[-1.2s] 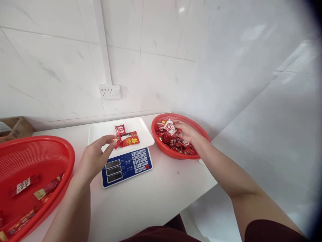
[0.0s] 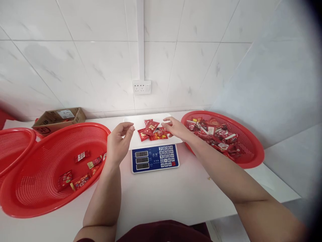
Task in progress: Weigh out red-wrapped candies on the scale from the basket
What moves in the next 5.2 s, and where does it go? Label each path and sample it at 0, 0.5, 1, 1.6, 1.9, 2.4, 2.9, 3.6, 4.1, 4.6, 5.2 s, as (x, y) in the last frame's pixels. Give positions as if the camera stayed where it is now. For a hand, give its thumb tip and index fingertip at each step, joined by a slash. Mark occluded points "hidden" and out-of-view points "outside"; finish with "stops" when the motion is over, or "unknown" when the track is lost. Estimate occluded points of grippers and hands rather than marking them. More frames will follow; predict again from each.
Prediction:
small orange-red candy: hidden hidden hidden (158, 137) (184, 162) (175, 191) hidden hidden hidden hidden (177, 179)
small red candy with white cartoon label: hidden (159, 142) (159, 142) (159, 142) (159, 142) (159, 142) (158, 141) (154, 148) (163, 178) (163, 175) (167, 168)
left hand: (133, 127)/(133, 125) (133, 128)/(133, 126) (133, 128)/(133, 125) (136, 130)/(135, 127) (137, 130)/(136, 127) (144, 157)/(144, 157) (162, 151)/(160, 146) (156, 150)/(154, 147) (160, 183)/(162, 183) (161, 175)/(157, 185) (152, 149)/(151, 146)
right hand: (160, 125)/(162, 122) (167, 131)/(167, 124) (156, 133)/(156, 127) (157, 131)/(157, 119) (175, 150)/(171, 149) (162, 184)/(160, 185) (157, 195)/(156, 196) (162, 180)/(156, 177) (160, 180)/(159, 183) (162, 177)/(164, 183) (170, 162)/(168, 175)

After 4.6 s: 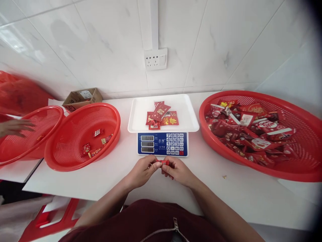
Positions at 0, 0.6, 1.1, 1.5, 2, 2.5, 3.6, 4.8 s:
small dark red candy: (154, 126) (154, 126) (154, 126) (147, 111) hidden hidden (144, 115) (144, 115)
small orange-red candy: hidden (178, 169) (174, 170) (172, 171) (171, 171) (171, 173) hidden hidden
small red candy with white cartoon label: (164, 163) (169, 156) (166, 158) (164, 159) (163, 159) (161, 160) (163, 167) (162, 162)
left hand: (160, 162)/(156, 170) (154, 135)/(155, 132) (152, 124)/(154, 126) (149, 108)/(149, 108) (171, 121)/(168, 104) (162, 119)/(161, 103) (167, 169)/(164, 167) (161, 163)/(158, 167)
right hand: (160, 165)/(164, 170) (172, 152)/(170, 164) (170, 154)/(169, 165) (166, 156)/(167, 166) (165, 156)/(166, 165) (164, 158)/(164, 166) (165, 169)/(164, 176) (163, 167)/(164, 173)

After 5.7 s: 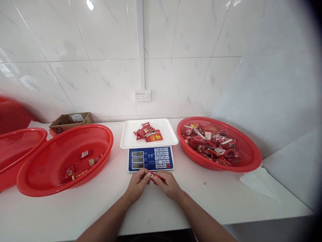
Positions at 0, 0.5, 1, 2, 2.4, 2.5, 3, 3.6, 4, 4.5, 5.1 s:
large red and white patterned snack packet: (146, 130) (146, 130) (146, 130) (146, 130) (146, 130) (146, 130) (146, 130) (146, 130) (146, 130) (147, 129) (147, 124)
small orange-red candy: hidden hidden hidden hidden (166, 145) (169, 138) (169, 140) (169, 143) (169, 144) (175, 138) (174, 138)
small red candy with white cartoon label: (152, 176) (153, 176) (154, 181) (153, 159) (158, 135) (164, 127) (159, 129) (159, 134) (158, 134) (167, 128) (166, 129)
left hand: (150, 173)/(150, 179) (150, 172)/(149, 179) (152, 174)/(150, 184) (151, 152)/(149, 163) (146, 141)/(145, 138) (145, 138)/(145, 132) (156, 128)/(157, 130) (153, 132)/(153, 137) (153, 133)/(153, 138) (143, 135)/(146, 130) (141, 123)/(142, 125)
right hand: (153, 177)/(157, 185) (153, 176)/(156, 185) (153, 179)/(156, 189) (151, 159)/(150, 167) (159, 133)/(154, 132) (164, 124)/(159, 124) (158, 132)/(156, 126) (164, 131)/(163, 140) (163, 132)/(163, 140) (171, 127)/(171, 134) (169, 127)/(174, 130)

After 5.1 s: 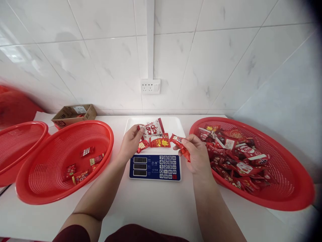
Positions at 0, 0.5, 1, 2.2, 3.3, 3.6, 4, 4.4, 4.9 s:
red perforated plastic basket: (65, 161) (65, 161) (65, 161) (65, 161) (65, 161) (65, 161) (65, 161) (64, 164) (46, 196)
large red and white patterned snack packet: (152, 128) (164, 147) (166, 146) (159, 138) (152, 139) stops
small orange-red candy: (186, 155) (178, 157) (183, 160) hidden hidden hidden hidden hidden hidden
small red candy with white cartoon label: (177, 140) hidden hidden hidden (172, 145) (171, 147) (178, 147) (180, 150) (182, 149)
left hand: (144, 128)/(146, 129) (158, 139)/(157, 139) (155, 138)/(154, 131) (148, 140)/(145, 129) (153, 148)/(151, 136) (154, 146)/(151, 133) (132, 149)/(129, 137) (110, 155)/(115, 146) (104, 170)/(110, 158)
right hand: (180, 139)/(186, 142) (172, 141)/(172, 147) (179, 141)/(178, 149) (166, 141)/(167, 140) (169, 144)/(168, 138) (166, 145)/(163, 139) (170, 143)/(167, 139) (171, 145)/(168, 139) (173, 145)/(169, 140)

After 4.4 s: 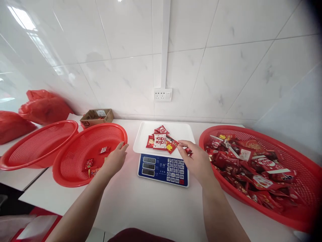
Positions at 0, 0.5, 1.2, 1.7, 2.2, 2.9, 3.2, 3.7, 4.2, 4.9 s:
red perforated plastic basket: (90, 153) (78, 174) (66, 183) (66, 183) (66, 183) hidden hidden hidden hidden hidden
red perforated plastic basket: (39, 143) (39, 143) (39, 143) (39, 143) (39, 143) (39, 143) (56, 151) (100, 136) stops
large red and white patterned snack packet: (160, 141) (160, 141) (160, 141) (158, 142) (150, 140) (145, 132) (134, 132) (117, 131) stops
small red candy with yellow label: (150, 142) (150, 142) (150, 142) (150, 142) (150, 142) (150, 142) (150, 142) (150, 142) (147, 142) (105, 145)
small red candy with white cartoon label: (188, 151) (189, 150) (186, 150) (185, 150) (184, 149) (187, 150) (185, 150) (184, 152) (180, 152) (183, 147)
left hand: (124, 151)/(129, 145) (119, 163)/(124, 154) (144, 152)/(143, 142) (163, 145)/(163, 131) (153, 141)/(153, 129) (142, 126)/(144, 118) (92, 129)/(86, 128) (123, 145)/(117, 149) (142, 143)/(141, 135) (139, 139)/(139, 130)
right hand: (179, 146)/(177, 141) (181, 146)/(178, 142) (180, 147)/(176, 142) (180, 149)/(176, 144) (179, 148)/(176, 144) (180, 147)/(177, 144) (178, 148)/(176, 144) (177, 149)/(174, 144) (174, 150)/(171, 145) (179, 146)/(180, 142)

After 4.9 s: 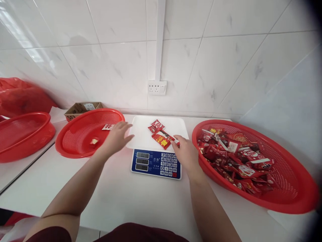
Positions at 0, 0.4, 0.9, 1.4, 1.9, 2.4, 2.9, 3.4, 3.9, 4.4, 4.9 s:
red snack packet with yellow lettering: (162, 140) (162, 141) (159, 137) (97, 141) stops
small red candy with yellow label: (94, 142) (84, 140) stops
long red and white candy packet: (165, 135) (165, 135) (155, 132) hidden hidden hidden (96, 146) stops
small dark red candy: (152, 128) (152, 129) (152, 129) (152, 129) (115, 120) hidden hidden hidden hidden hidden hidden
small red candy with white cartoon label: (176, 142) (175, 144) (178, 142) (178, 144) (181, 142) (182, 142) (173, 143) (149, 130) stops
left hand: (132, 134)/(132, 126) (161, 145)/(164, 132) (156, 134)/(155, 134) (146, 131)/(148, 126) (119, 120)/(121, 118) (156, 128)/(162, 126) (127, 133)/(126, 127) (140, 138)/(143, 133) (135, 127)/(138, 127) (141, 134)/(143, 134) (141, 136)/(143, 135)
right hand: (173, 141)/(173, 137) (172, 141)/(171, 136) (173, 140)/(171, 135) (171, 140)/(170, 136) (174, 138)/(173, 134) (175, 138)/(174, 134) (170, 136)/(167, 134) (163, 133)/(167, 118) (213, 152)/(209, 146) (215, 139)/(215, 136) (220, 139)/(221, 139)

